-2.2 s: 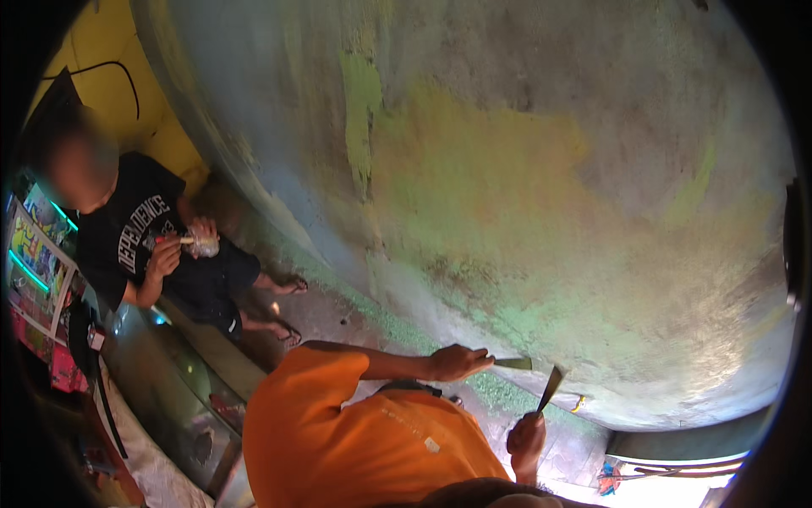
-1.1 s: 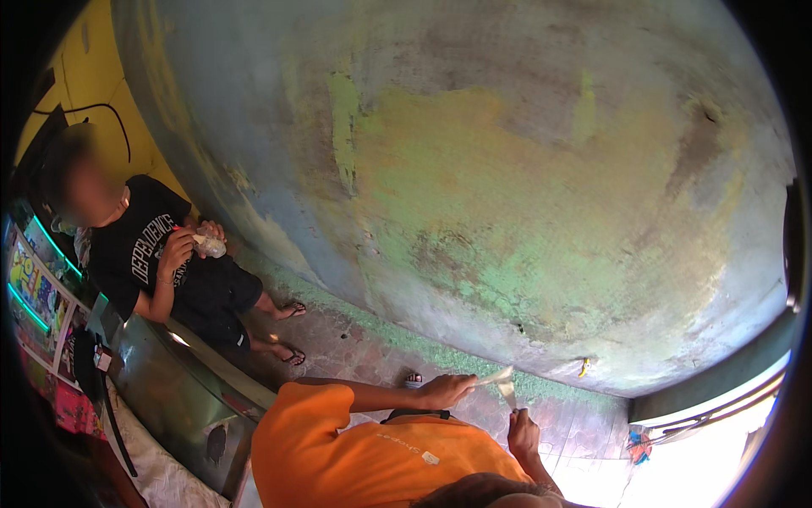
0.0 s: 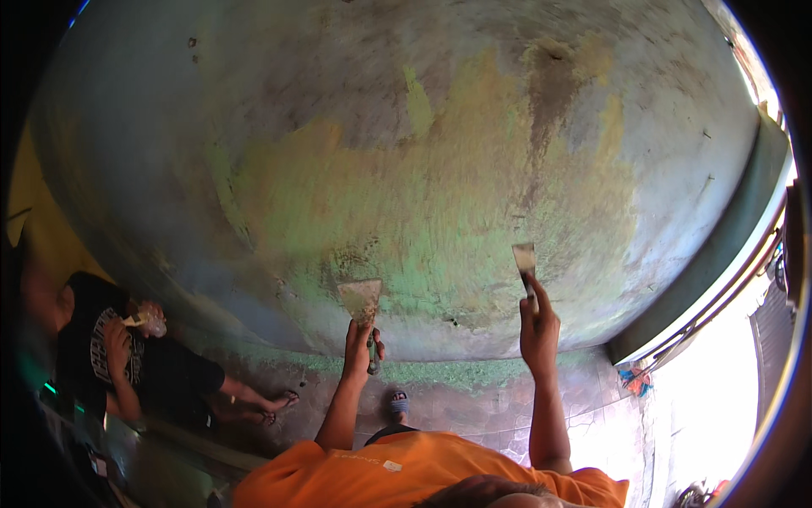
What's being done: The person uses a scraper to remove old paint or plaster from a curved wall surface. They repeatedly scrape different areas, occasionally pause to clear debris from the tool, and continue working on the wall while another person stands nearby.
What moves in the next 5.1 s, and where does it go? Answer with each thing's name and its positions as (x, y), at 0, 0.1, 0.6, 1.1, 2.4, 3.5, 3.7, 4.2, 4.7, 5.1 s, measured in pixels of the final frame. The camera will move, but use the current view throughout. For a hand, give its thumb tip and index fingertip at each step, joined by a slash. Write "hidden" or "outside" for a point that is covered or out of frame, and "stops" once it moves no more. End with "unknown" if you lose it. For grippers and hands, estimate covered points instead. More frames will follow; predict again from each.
wide metal scraper: (365, 317) (358, 305) (347, 256) (351, 246) stops
narrow putty knife: (528, 272) (516, 239) (454, 143) (451, 149) (448, 131) (451, 118) (451, 111) (444, 113) (440, 114) (438, 107)
left hand: (367, 323)/(371, 321) (362, 310)/(367, 308) (347, 260)/(353, 260) (351, 255)/(357, 254) stops
right hand: (526, 303)/(529, 277) (517, 269)/(519, 242) (458, 174)/(456, 150) (453, 177)/(450, 148) (448, 170)/(448, 142) (453, 155)/(451, 125) (454, 153)/(454, 126) (450, 153)/(447, 122) (446, 145)/(443, 116) (445, 141)/(440, 116)

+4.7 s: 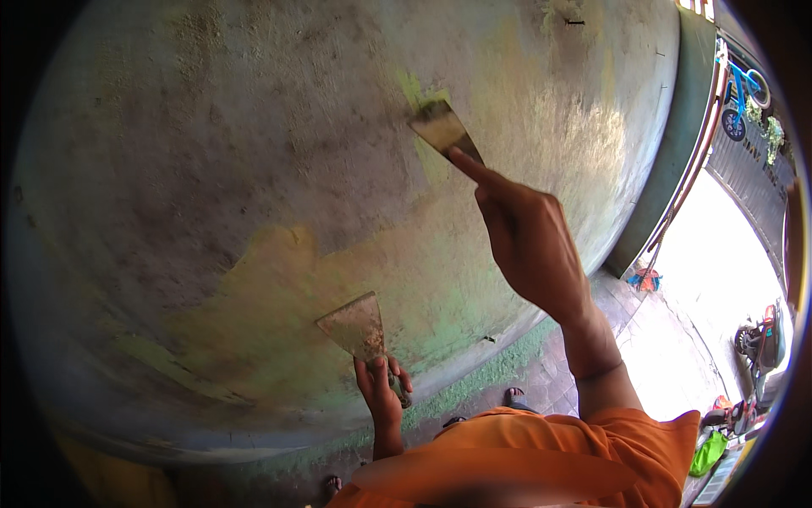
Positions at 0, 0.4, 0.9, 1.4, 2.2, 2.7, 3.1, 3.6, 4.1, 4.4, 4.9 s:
wide metal scraper: (367, 345) (368, 347) (368, 348) (368, 349) (372, 348) (375, 354) (439, 341) (527, 299) (466, 345) (473, 366) (362, 337)
narrow putty knife: (454, 142) (449, 132) (449, 119) (448, 105) (428, 112) (374, 94) (501, 279) (558, 276) (570, 329) (574, 349) (490, 229)
left hand: (379, 358)/(377, 347) (379, 358)/(378, 347) (379, 359)/(380, 349) (379, 360)/(379, 350) (382, 359)/(382, 346) (385, 363)/(386, 352) (435, 345)/(434, 355) (522, 291)/(516, 312) (465, 347)/(454, 356) (482, 372)/(468, 366) (387, 341)/(336, 333)
right hand: (485, 188)/(459, 144) (484, 183)/(456, 145) (483, 175)/(457, 136) (487, 165)/(462, 126) (462, 168)/(436, 129) (411, 159)/(394, 114) (521, 282)/(511, 288) (567, 270)/(570, 290) (607, 416)/(610, 414) (577, 356)/(574, 348) (510, 258)/(496, 225)

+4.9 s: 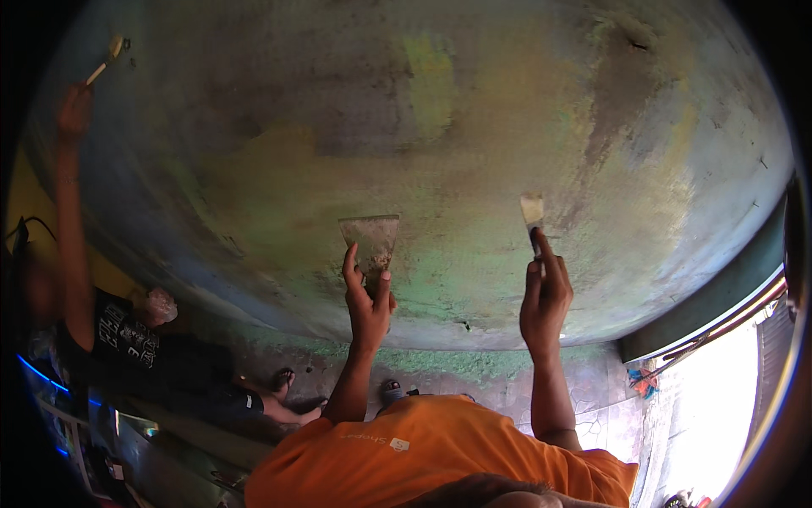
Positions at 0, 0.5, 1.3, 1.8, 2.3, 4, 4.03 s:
wide metal scraper: (372, 258) (320, 214) (306, 207) (290, 205) (297, 209) (256, 154) (257, 164)
narrow putty knife: (534, 229) (479, 239) (428, 211) (375, 195) (374, 185) (476, 276) (477, 277)
left hand: (390, 274)/(352, 242) (332, 233)/(319, 204) (318, 222)/(308, 194) (303, 224)/(294, 193) (309, 223)/(303, 195) (278, 172)/(264, 146) (277, 174)/(264, 149)
right hand: (537, 266)/(541, 229) (468, 278)/(472, 244) (430, 263)/(422, 215) (380, 240)/(374, 197) (379, 231)/(371, 189) (471, 318)/(474, 282) (471, 319)/(474, 282)

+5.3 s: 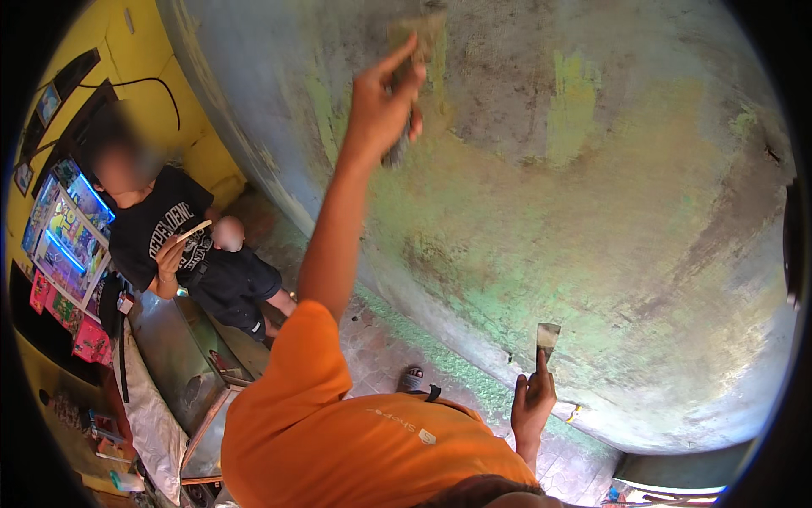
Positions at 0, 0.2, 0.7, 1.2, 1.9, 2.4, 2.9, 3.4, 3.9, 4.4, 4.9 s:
wide metal scraper: (409, 79) (406, 70) (403, 48) (409, 44) (451, 84) (447, 89) (442, 123) (434, 124) (434, 52) (411, 235) (398, 330)
narrow putty knife: (544, 351) (557, 346) (537, 338) (532, 345) (503, 410) (536, 413) (540, 405) (520, 395) (504, 392) (512, 409) (497, 378)
left hand: (428, 69)/(417, 45) (433, 57)/(423, 34) (430, 30)/(420, 10) (429, 37)/(423, 16) (470, 86)/(467, 58) (464, 92)/(459, 67) (459, 134)/(452, 104) (456, 118)/(451, 94) (459, 67)/(451, 43) outside (406, 346)/(390, 326)
right hand: (522, 382)/(541, 352) (534, 380)/(554, 350) (518, 372)/(533, 343) (519, 377)/(532, 349) (483, 433)/(502, 408) (512, 440)/(533, 417) (518, 431)/(538, 407) (500, 420)/(519, 394) (489, 415)/(507, 389) (500, 432)/(513, 407) (491, 400)/(494, 394)

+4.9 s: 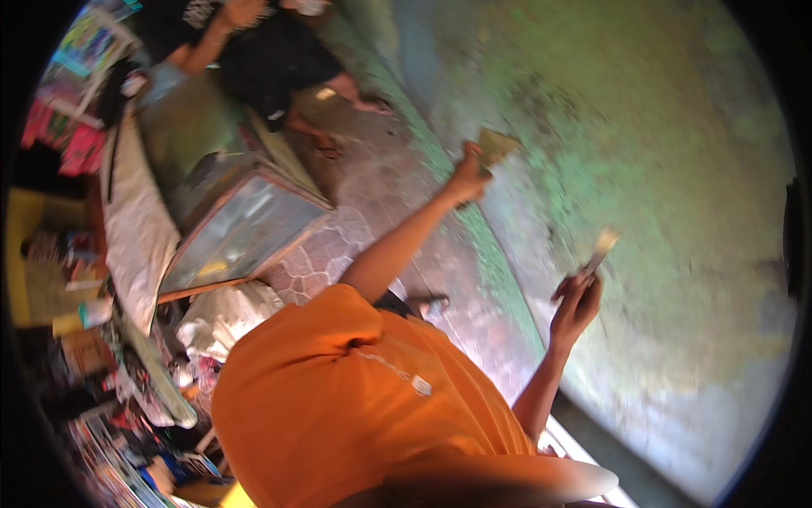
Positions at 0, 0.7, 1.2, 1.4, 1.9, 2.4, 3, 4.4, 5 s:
wide metal scraper: (486, 159) (411, 184) (372, 204) (357, 213) (405, 192) (553, 241) (620, 194) (572, 257) (560, 297)
narrow putty knife: (595, 259) (475, 188) (248, 143) (225, 157) (179, 190) hidden hidden hidden hidden
left hand: (487, 179)/(478, 151) (407, 204)/(405, 163) (369, 198)/(368, 170) (361, 234)/(365, 211) (407, 201)/(399, 190) (492, 225)/(509, 195) unknown
right hand: (579, 277)/(576, 272) (465, 218)/(476, 213) (272, 171)/(261, 152) (195, 194)/(195, 183) (380, 229)/(405, 221) (524, 241)/(520, 237) (588, 191)/(625, 211) (537, 257)/(574, 264) (534, 294)/(564, 302)

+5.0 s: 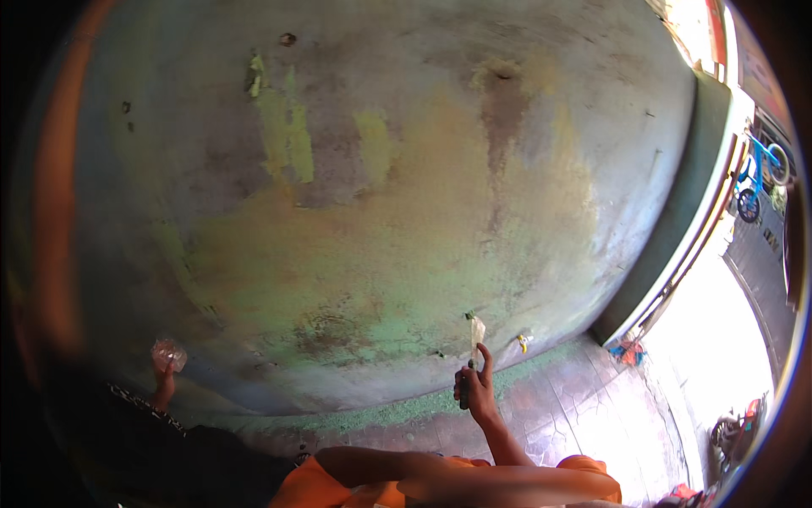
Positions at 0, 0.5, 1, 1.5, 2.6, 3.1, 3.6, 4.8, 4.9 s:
wide metal scraper: (473, 352) (466, 350) (483, 303) (427, 222) hidden (529, 405) (439, 257) (398, 233) (395, 221)
left hand: (480, 502)/(493, 505) (374, 480)/(392, 484) (359, 498)/(358, 495) (368, 494)/(368, 492) (337, 468)/(338, 467) (399, 445)/(400, 443) (409, 430)/(412, 423) (339, 357)/(323, 337) (331, 341)/(312, 320)
right hand: (466, 372)/(479, 349) (454, 370)/(470, 345) (478, 322)/(483, 302) (425, 248)/(426, 225) (514, 484)/(516, 485) (524, 415)/(535, 404) (449, 288)/(447, 258) (400, 256)/(397, 231) (400, 255)/(398, 229)

